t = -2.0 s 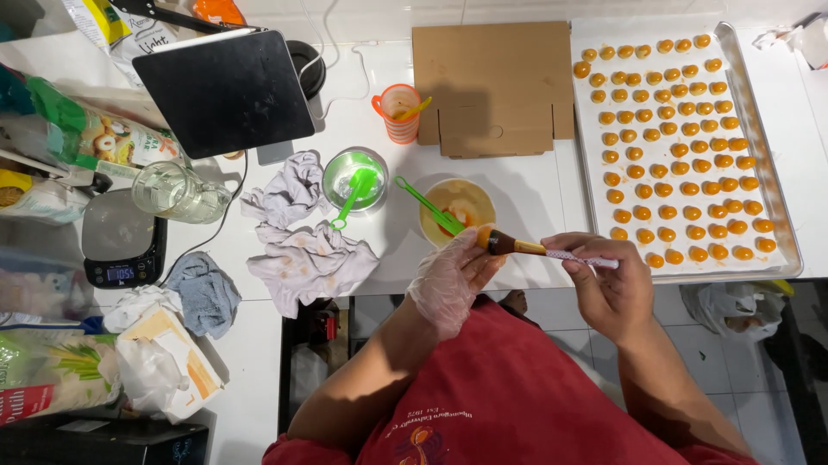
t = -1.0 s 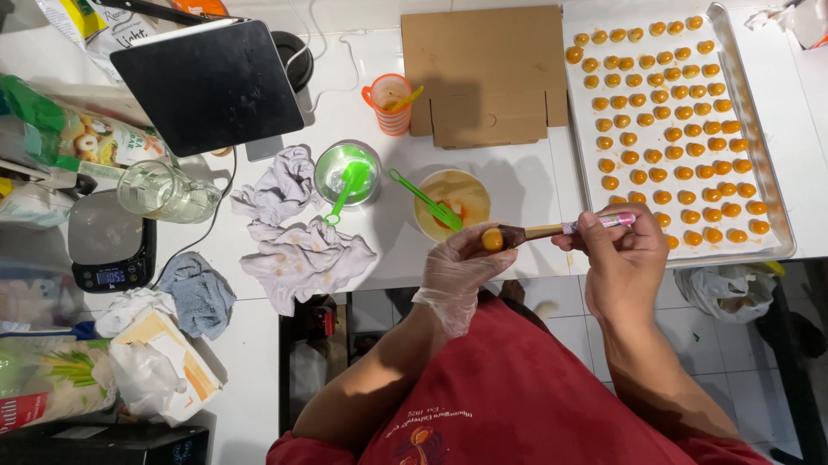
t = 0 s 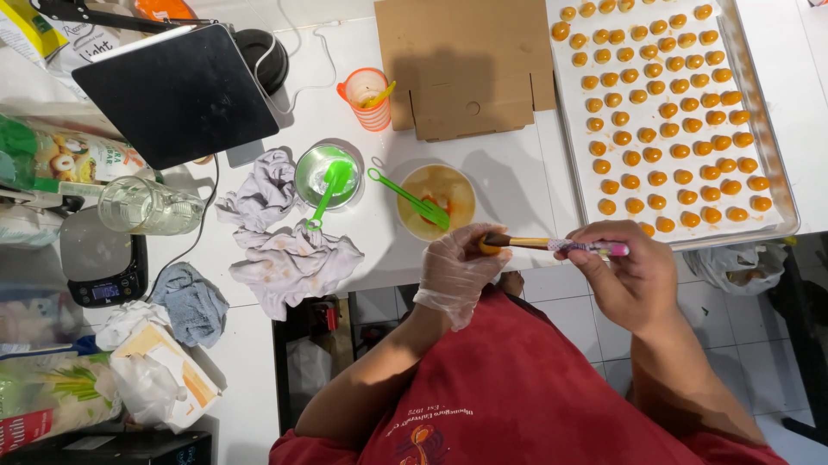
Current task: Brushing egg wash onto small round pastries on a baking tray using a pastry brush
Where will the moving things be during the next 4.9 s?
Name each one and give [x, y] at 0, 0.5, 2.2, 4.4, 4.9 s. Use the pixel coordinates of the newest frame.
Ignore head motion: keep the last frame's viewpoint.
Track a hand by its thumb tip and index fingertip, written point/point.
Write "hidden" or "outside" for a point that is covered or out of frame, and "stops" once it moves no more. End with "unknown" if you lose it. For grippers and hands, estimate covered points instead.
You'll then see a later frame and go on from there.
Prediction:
pastry brush with pink and white handle: [554, 244] [550, 251] outside hidden hidden
small round pastry: [488, 245] [491, 248] [639, 116] hidden hidden
left hand: [506, 253]/[504, 230] [505, 259]/[509, 233] [630, 135]/[632, 120] [565, 107]/[571, 78] [510, 159]/[510, 136]
right hand: [577, 252]/[581, 239] [573, 263]/[579, 250] outside unknown

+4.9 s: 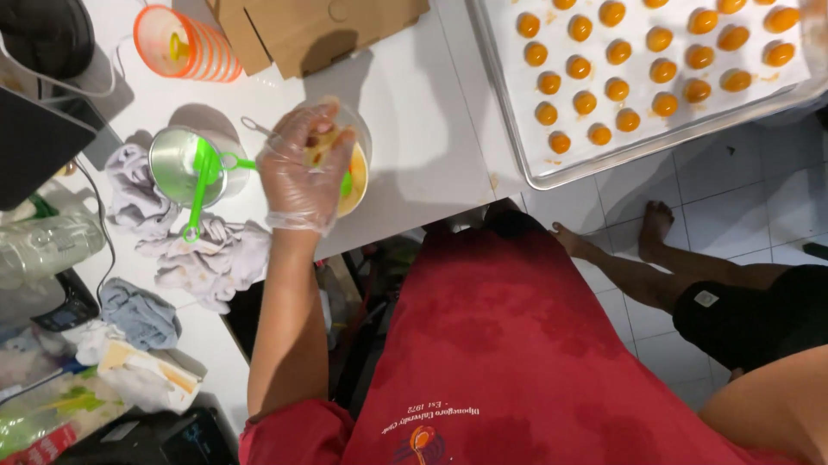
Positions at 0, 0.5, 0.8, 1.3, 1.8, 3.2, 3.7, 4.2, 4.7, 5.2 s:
pastry brush with pink and white handle: hidden outside outside outside outside [315, 192] [303, 337] [317, 373] [360, 398] [308, 430]
small round pastry: outside outside outside outside outside [268, 303] [281, 315] [267, 331] [287, 354] [294, 322]
left hand: [352, 136]/[335, 111] [524, 20]/outside outside outside/[515, 3] [548, 7]/outside [274, 305]/[272, 284] [258, 300]/[275, 274] [251, 321]/[280, 294] [273, 336]/[306, 318] [254, 319]/[308, 272]

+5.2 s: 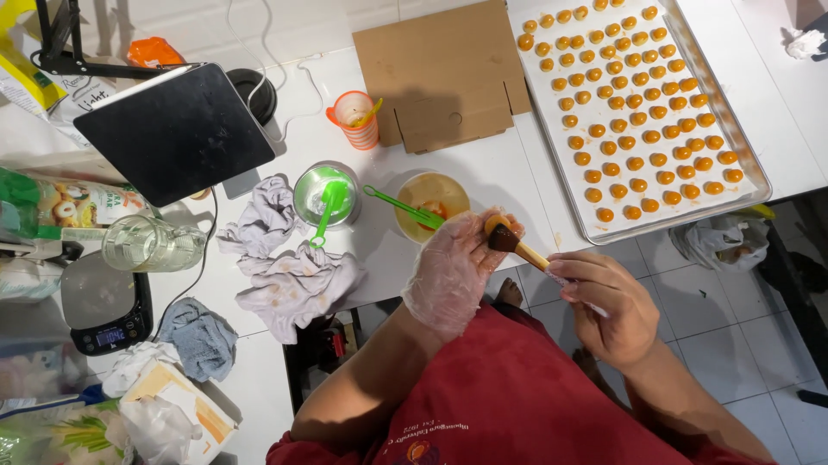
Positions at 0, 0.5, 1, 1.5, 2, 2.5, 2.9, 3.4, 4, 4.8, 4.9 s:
pastry brush with pink and white handle: [543, 264] [560, 260] [530, 261] [575, 256] [637, 226] [713, 157] [688, 98] [663, 84] [661, 81] [644, 89] [645, 87]
small round pastry: [495, 226] [500, 231] [503, 223] [501, 209] [541, 200] [612, 168] [598, 137] [599, 125] [599, 112] stops
left hand: [470, 217]/[496, 204] [469, 226]/[501, 213] [466, 230]/[492, 205] [469, 220]/[497, 189] [520, 195]/[541, 177] [619, 155]/[615, 147] [619, 116]/[607, 115] [621, 104]/[585, 118] [641, 89]/[598, 104] [588, 103]/[557, 124] [591, 100]/[560, 122]
right hand: [560, 282]/[563, 288] [579, 275]/[582, 282] [557, 295]/[544, 296] [594, 285]/[602, 283] [653, 244]/[663, 239] [722, 157]/[734, 153] [697, 93]/[701, 96] [670, 77]/[671, 83] [667, 75]/[671, 82] [646, 84]/[652, 90] [645, 83]/[651, 87]

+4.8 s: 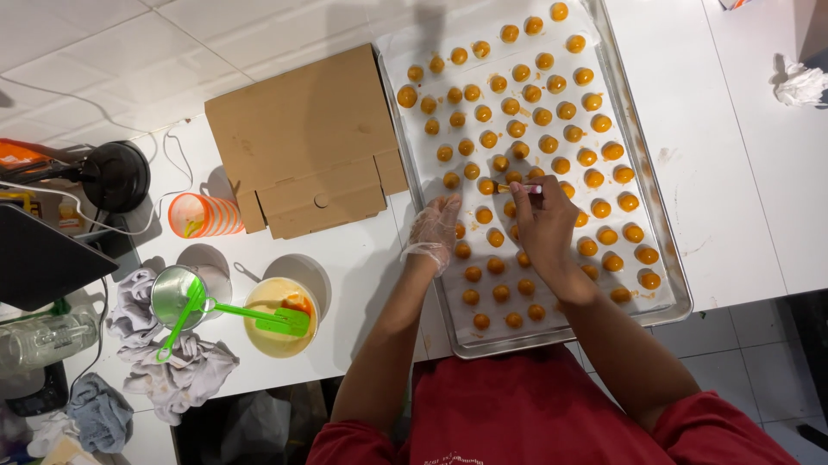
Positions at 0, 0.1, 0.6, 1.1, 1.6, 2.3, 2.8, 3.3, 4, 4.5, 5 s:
pastry brush with pink and white handle: [515, 189] [515, 188] [525, 185] [479, 196] [480, 222] [287, 346] [280, 330] outside outside outside outside
small round pastry: hidden hidden hidden [452, 200] [445, 213] [259, 379] [203, 403] [259, 403] [252, 423] [224, 450] [214, 462]
left hand: [458, 195]/[445, 200] [459, 193]/[446, 199] [452, 193]/[443, 199] [441, 185]/[442, 186] [421, 204]/[429, 201] [245, 374]/[260, 366] [169, 406]/[204, 387] [234, 396]/[269, 384] [213, 421]/[260, 395] [169, 445]/[240, 419] [169, 459]/[227, 430]
right hand: [516, 185]/[526, 190] [512, 185]/[524, 187] [523, 181]/[532, 184] [481, 190]/[488, 196] [491, 211]/[494, 217] [292, 344]/[291, 339] [276, 333]/[283, 329] outside outside outside outside

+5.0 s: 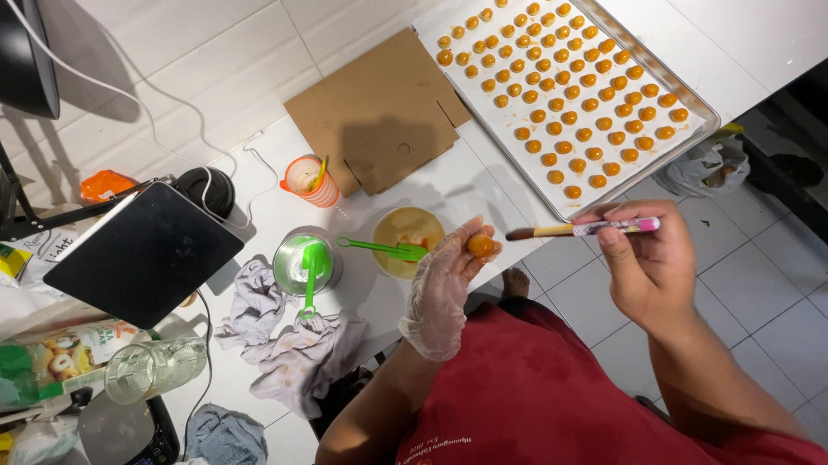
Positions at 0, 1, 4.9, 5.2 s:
pastry brush with pink and white handle: [582, 229] [792, 89] outside outside
small round pastry: [481, 244] [513, 119] hidden [518, 112]
left hand: [449, 244]/[478, 221] [503, 141]/[509, 126] [489, 126]/[497, 103] [479, 116]/[477, 103]
right hand: [607, 232]/[613, 223] [815, 85]/[827, 79] outside outside

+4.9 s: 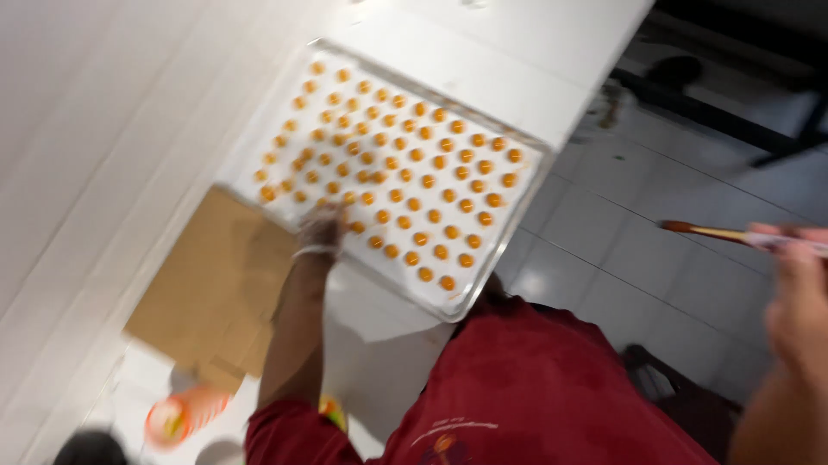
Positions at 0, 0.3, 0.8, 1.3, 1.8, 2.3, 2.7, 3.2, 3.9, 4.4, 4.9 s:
pastry brush with pink and white handle: [748, 238] [760, 256] [741, 271] [594, 291] [490, 361] [487, 407] [464, 420] [392, 424] [322, 413] outside outside
small round pastry: hidden hidden [317, 226] [367, 317] [418, 352] [407, 368] [400, 379] [309, 423] outside outside outside
left hand: [349, 227]/[344, 202] [332, 226]/[326, 210] [328, 230]/[316, 218] [369, 323]/[371, 299] [424, 368]/[413, 349] [403, 373]/[405, 352] [390, 386]/[392, 363] [295, 441]/[292, 419] outside outside outside/[298, 462]
right hand: [792, 245]/[807, 246] [786, 264]/[792, 259] [760, 274]/[761, 269] [609, 289]/[606, 282] [495, 362]/[495, 353] [501, 410]/[497, 399] [482, 424]/[487, 419] [400, 434]/[405, 422] [318, 410]/[323, 402] outside outside

